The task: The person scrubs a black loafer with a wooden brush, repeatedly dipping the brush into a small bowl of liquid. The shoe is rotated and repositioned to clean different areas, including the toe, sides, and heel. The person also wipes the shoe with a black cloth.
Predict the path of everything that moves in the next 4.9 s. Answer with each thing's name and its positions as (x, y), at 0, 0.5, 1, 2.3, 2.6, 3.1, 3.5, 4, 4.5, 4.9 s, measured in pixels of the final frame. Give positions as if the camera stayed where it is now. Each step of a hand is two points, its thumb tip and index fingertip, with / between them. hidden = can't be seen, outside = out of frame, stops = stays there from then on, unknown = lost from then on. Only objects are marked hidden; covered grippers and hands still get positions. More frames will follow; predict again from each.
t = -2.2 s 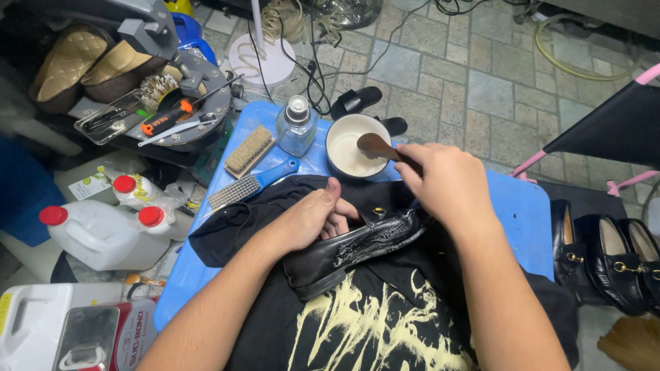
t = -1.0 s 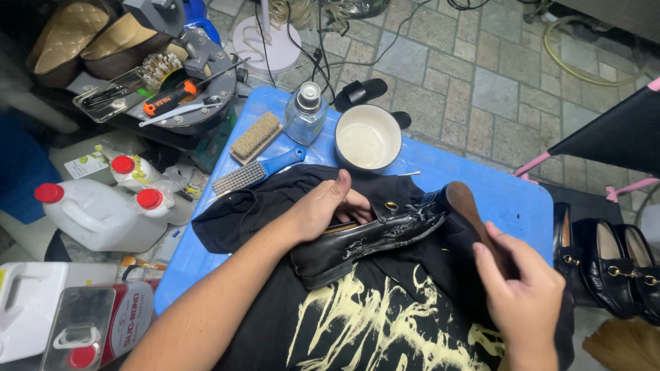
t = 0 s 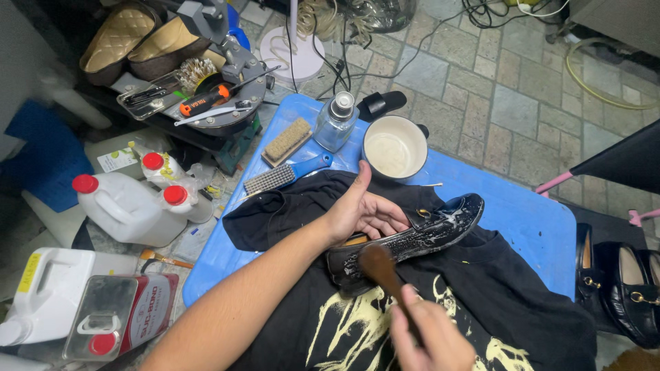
black loafer with gold buckle: (407, 237) (420, 250) (412, 243) (355, 214) (351, 220) (364, 252) (391, 235) (398, 246) (391, 245) (391, 243)
dark wooden-handled brush: (394, 288) (447, 298) (478, 297) (429, 152) (427, 151) (478, 214) (480, 243) (435, 268) (471, 260) (456, 250)
left hand: (361, 164)/(406, 225) (355, 177)/(411, 230) (364, 250)/(395, 236) (310, 215)/(268, 162) (312, 233)/(273, 158) (321, 262)/(295, 211) (340, 265)/(339, 225) (345, 274)/(359, 231) (345, 261)/(355, 241) (333, 255)/(344, 234)
right hand: (395, 307)/(407, 288) (436, 316)/(449, 298) (471, 313)/(478, 293) (439, 170)/(442, 155) (439, 173)/(442, 156) (492, 245)/(485, 227) (479, 270)/(486, 250) (446, 291)/(457, 268) (455, 288)/(468, 262) (456, 272)/(462, 255)

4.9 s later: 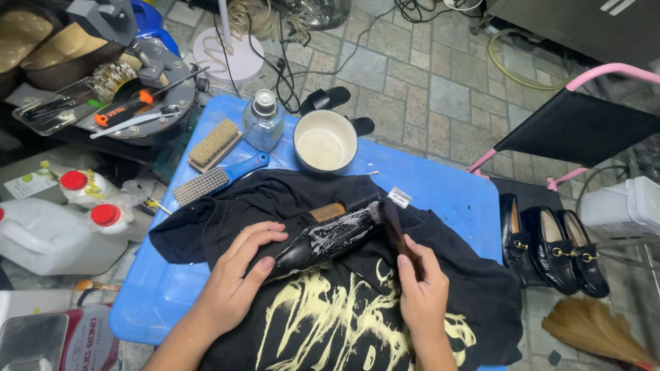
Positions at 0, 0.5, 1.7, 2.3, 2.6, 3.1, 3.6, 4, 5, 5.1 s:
black loafer with gold buckle: (328, 238) (332, 224) (337, 229) (335, 227) (330, 220) (316, 225) (312, 214) (314, 213) (315, 224) (319, 222)
dark wooden-handled brush: (398, 237) (408, 229) (393, 236) (382, 235) (338, 276) (344, 253) (290, 279) (287, 283) (394, 213) (407, 211)
left hand: (270, 258)/(281, 236) (273, 233)/(293, 218) (293, 261)/(304, 233) (290, 260)/(301, 231) (273, 244)/(295, 223) (279, 272)/(263, 237) (276, 260)/(256, 226) (275, 259)/(256, 225) (289, 264)/(265, 233) (291, 264)/(266, 232)
right hand: (399, 258)/(403, 241) (412, 249)/(416, 234) (382, 270)/(389, 246) (384, 264)/(390, 241) (350, 292)/(355, 268) (344, 277)/(353, 253) (310, 295)/(312, 266) (311, 291)/(314, 265) (394, 239)/(401, 217) (402, 233)/(411, 213)

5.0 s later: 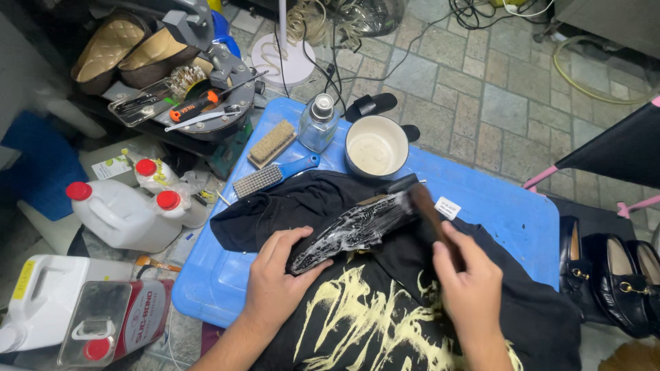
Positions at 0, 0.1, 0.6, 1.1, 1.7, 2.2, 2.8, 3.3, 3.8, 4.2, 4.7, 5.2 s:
dark wooden-handled brush: (435, 224) (450, 223) (350, 266) (334, 265) (381, 234) (393, 247) (442, 240) (448, 233) (448, 226) (444, 234) (425, 249) (402, 159)
left hand: (327, 263)/(307, 231) (329, 264)/(308, 230) (331, 267)/(308, 229) (320, 254)/(290, 229) (322, 256)/(295, 229) (321, 266)/(315, 226) (321, 267)/(313, 228) (326, 266)/(313, 224) (328, 265)/(315, 222) (327, 260)/(312, 218) (332, 256)/(321, 214) (329, 260)/(321, 221)
right hand: (433, 251)/(443, 229) (442, 245)/(454, 225) (366, 286)/(368, 256) (346, 286)/(348, 259) (380, 264)/(389, 240) (405, 271)/(409, 251) (430, 270)/(441, 248) (440, 251)/(449, 236) (447, 244)/(447, 233) (438, 257)/(446, 241) (431, 266)/(441, 246) (409, 176)/(415, 160)

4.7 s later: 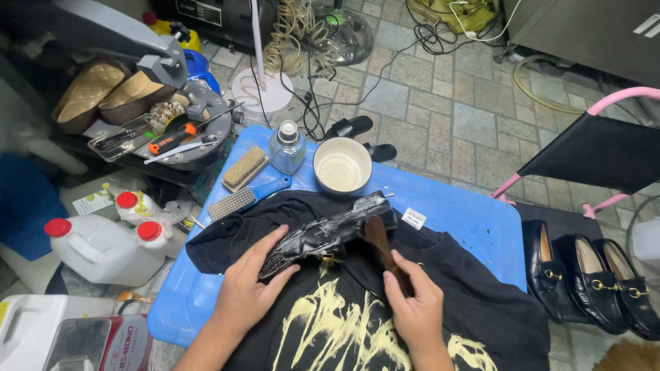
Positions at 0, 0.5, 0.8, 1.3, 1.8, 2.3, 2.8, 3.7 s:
dark wooden-handled brush: (387, 255) (357, 171) (365, 163) (417, 231) (410, 246) (353, 266) (397, 243) (378, 259)
right hand: (393, 270)/(401, 250) (365, 186)/(370, 170) (378, 182)/(383, 165) (419, 252)/(425, 238) (397, 270)/(407, 252) (372, 283)/(380, 259) (395, 266)/(404, 250) (387, 273)/(396, 260)

